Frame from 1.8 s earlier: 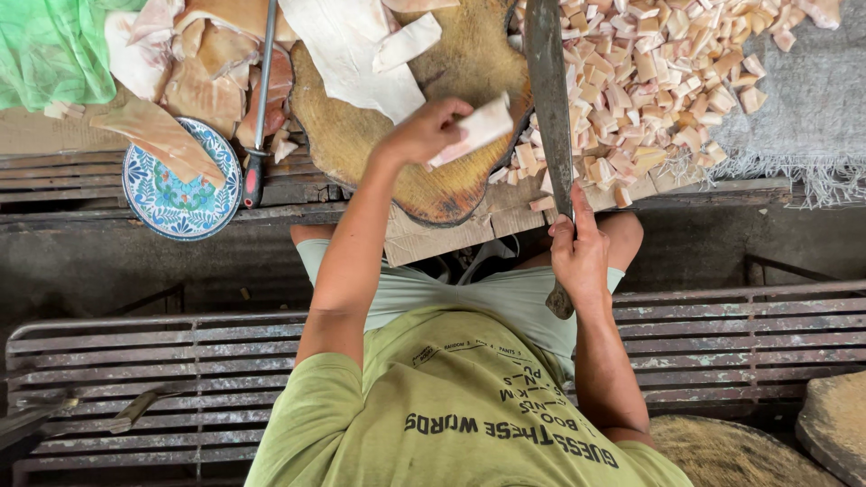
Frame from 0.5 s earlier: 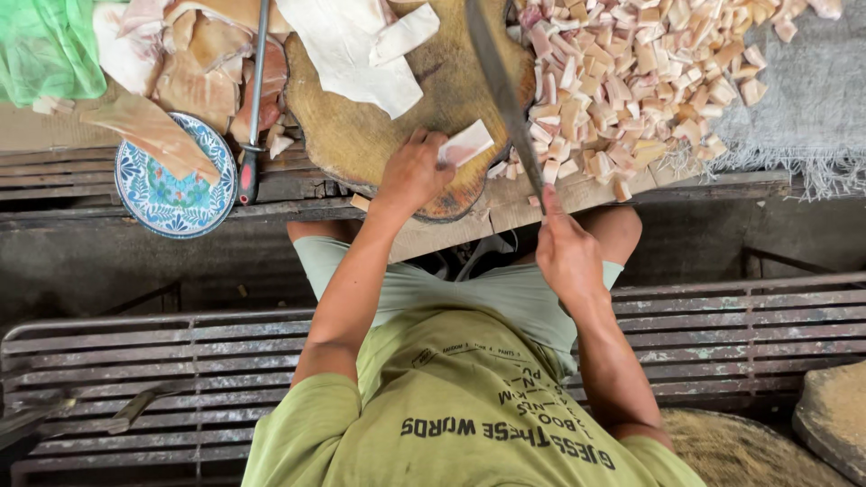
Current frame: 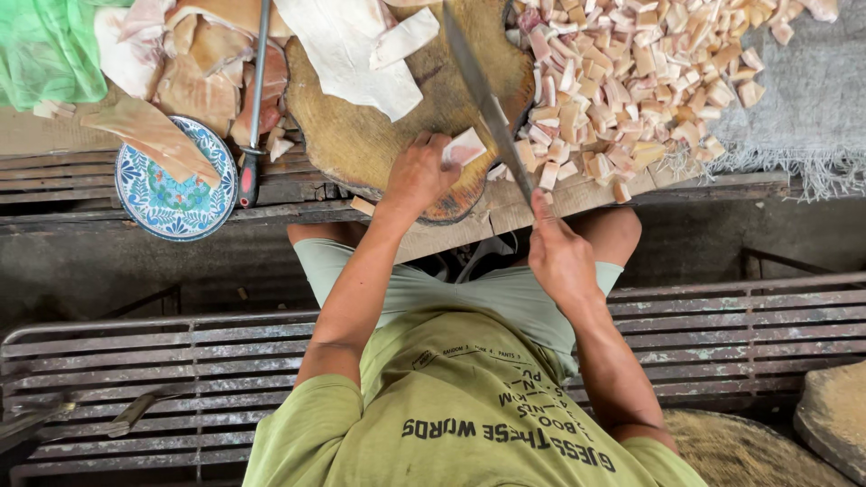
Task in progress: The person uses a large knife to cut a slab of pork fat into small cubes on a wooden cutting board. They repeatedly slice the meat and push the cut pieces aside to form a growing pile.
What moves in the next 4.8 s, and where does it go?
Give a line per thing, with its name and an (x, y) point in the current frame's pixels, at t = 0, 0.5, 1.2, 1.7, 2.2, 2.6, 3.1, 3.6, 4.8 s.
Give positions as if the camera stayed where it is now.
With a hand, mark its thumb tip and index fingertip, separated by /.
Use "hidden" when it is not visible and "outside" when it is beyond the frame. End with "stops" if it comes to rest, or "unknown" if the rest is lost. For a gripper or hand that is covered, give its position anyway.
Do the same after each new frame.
large knife: (498, 129) (489, 133) (488, 133) (466, 166) (516, 125) (526, 113) (588, 106) (545, 106) (488, 117)
white pork fat strip: (405, 38) (405, 38) (405, 38) (405, 38) (415, 34) (460, 106) (463, 152) stops
left hand: (456, 168)/(445, 141) (461, 169)/(447, 140) (448, 170)/(444, 158) (380, 113)/(381, 95) (399, 53)/(392, 16) (446, 114)/(453, 108) (436, 156)/(434, 144) (439, 157)/(437, 152) (447, 148)/(443, 144)
right hand: (538, 233)/(540, 193) (532, 237)/(530, 196) (533, 240)/(533, 198) (536, 249)/(524, 214) (555, 222)/(556, 183) (555, 210)/(558, 172) (577, 228)/(600, 199) (559, 226)/(574, 191) (528, 237)/(528, 198)

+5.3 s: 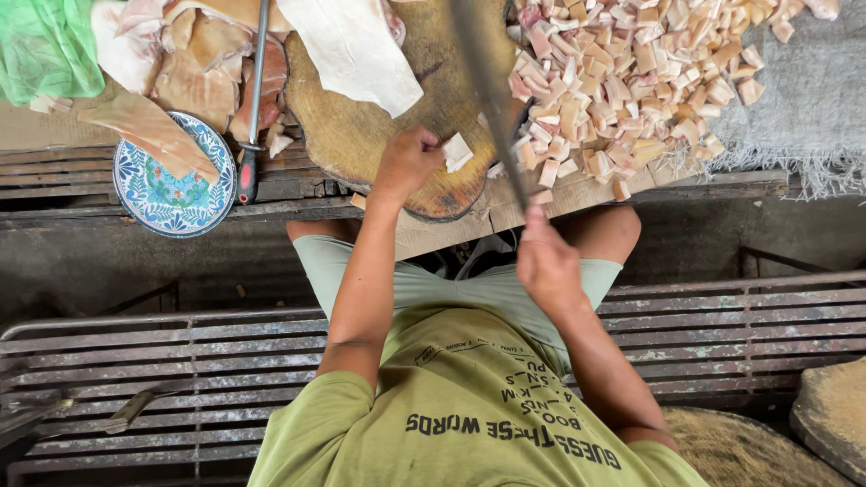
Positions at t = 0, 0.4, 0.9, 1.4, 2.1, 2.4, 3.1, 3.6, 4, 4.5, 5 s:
large knife: (494, 115) (489, 128) (565, 61) (576, 87) (529, 99) (594, 96) (520, 106) (527, 106) (545, 106) (522, 110) (478, 145)
tapered pork fat strip: outside outside outside outside (484, 122) (480, 125) (475, 138) (473, 142) (470, 141) (466, 147) (467, 148)
left hand: (441, 152)/(433, 148) (436, 147)/(436, 131) (402, 32)/outside (417, 18)/(418, 4) (441, 149)/(469, 133) (439, 148)/(465, 137) (465, 149)/(460, 130) (455, 166)/(446, 157) (460, 160)/(452, 152) (460, 161)/(451, 152) (399, 122)/(373, 104)
right hand: (528, 241)/(533, 202) (533, 240)/(533, 199) (582, 177)/(590, 134) (585, 184)/(598, 147) (562, 208)/(570, 169) (578, 211)/(598, 190) (550, 210)/(555, 171) (549, 227)/(554, 192) (556, 225)/(571, 188) (547, 232)/(559, 196) (536, 248)/(535, 213)

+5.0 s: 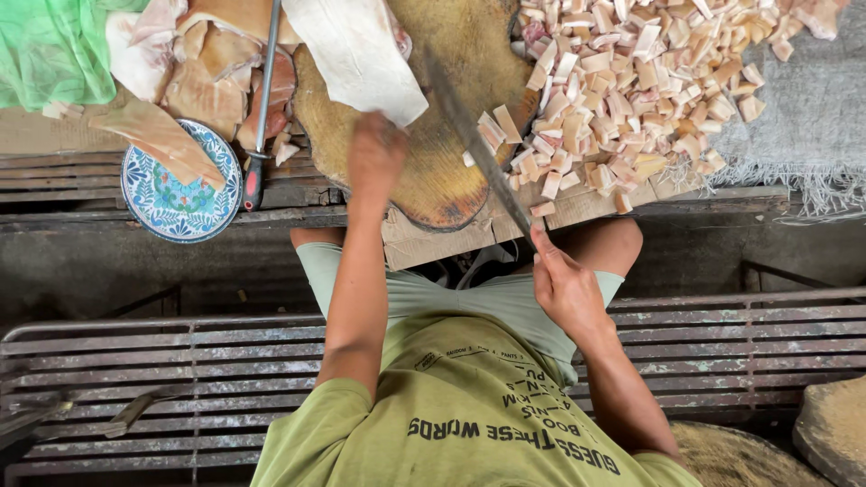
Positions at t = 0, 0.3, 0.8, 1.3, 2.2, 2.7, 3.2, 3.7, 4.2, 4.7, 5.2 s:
large knife: (480, 156) (521, 113) (581, 98) (566, 119) (508, 112) (471, 148) (542, 122) (479, 124) (459, 137) (457, 145) (445, 131)
large white pork fat slab: (357, 57) (354, 51) (381, 22) (436, 140) (422, 144) (409, 177) (409, 176) (429, 166) (420, 161) (420, 163) (413, 158)
left hand: (402, 131)/(377, 113) (373, 93)/(322, 89) (382, 33)/(357, 18) (396, 124)/(387, 96) (392, 148)/(382, 115) (384, 178)/(384, 149) (385, 179)/(383, 149) (405, 161)/(394, 137) (405, 181)/(373, 138) (427, 216)/(383, 157) (417, 198)/(378, 154)
right hand: (537, 259)/(536, 224) (579, 207)/(570, 177) (596, 187)/(604, 149) (573, 221)/(584, 182) (540, 230)/(549, 196) (524, 254)/(519, 215) (536, 228)/(546, 202) (524, 232)/(523, 191) (517, 235)/(513, 195) (520, 235)/(515, 197) (507, 228)/(501, 186)

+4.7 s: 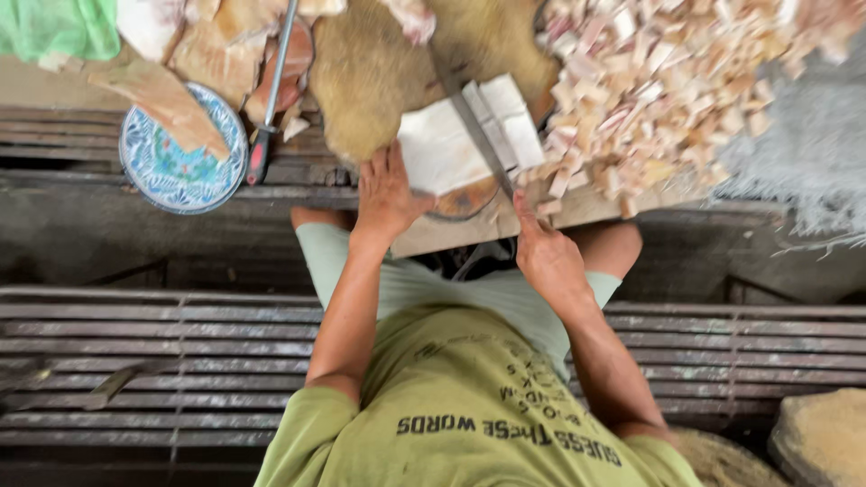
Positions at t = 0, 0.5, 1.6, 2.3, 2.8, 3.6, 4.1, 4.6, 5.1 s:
large knife: (476, 133) (466, 118) (559, 94) (444, 104) (461, 119) (445, 133) (473, 125) (480, 129) (495, 131)
large white pork fat slab: (444, 146) (437, 139) (438, 135) (432, 131) (450, 137) (479, 201) (434, 151) (412, 129) (435, 155)
left hand: (438, 204)/(399, 139) (429, 185)/(393, 136) (433, 192)/(399, 150) (450, 171)/(395, 121) (454, 165)/(432, 136) (485, 199)/(474, 189) (428, 139)/(414, 119) (412, 115)/(417, 99) (447, 139)/(453, 115)
right hand: (532, 229)/(531, 190) (519, 221)/(517, 178) (558, 213)/(578, 182) (493, 205)/(492, 161) (506, 228)/(506, 183) (511, 243)/(506, 206) (515, 232)/(518, 192) (519, 236)/(523, 200) (524, 242)/(531, 205)

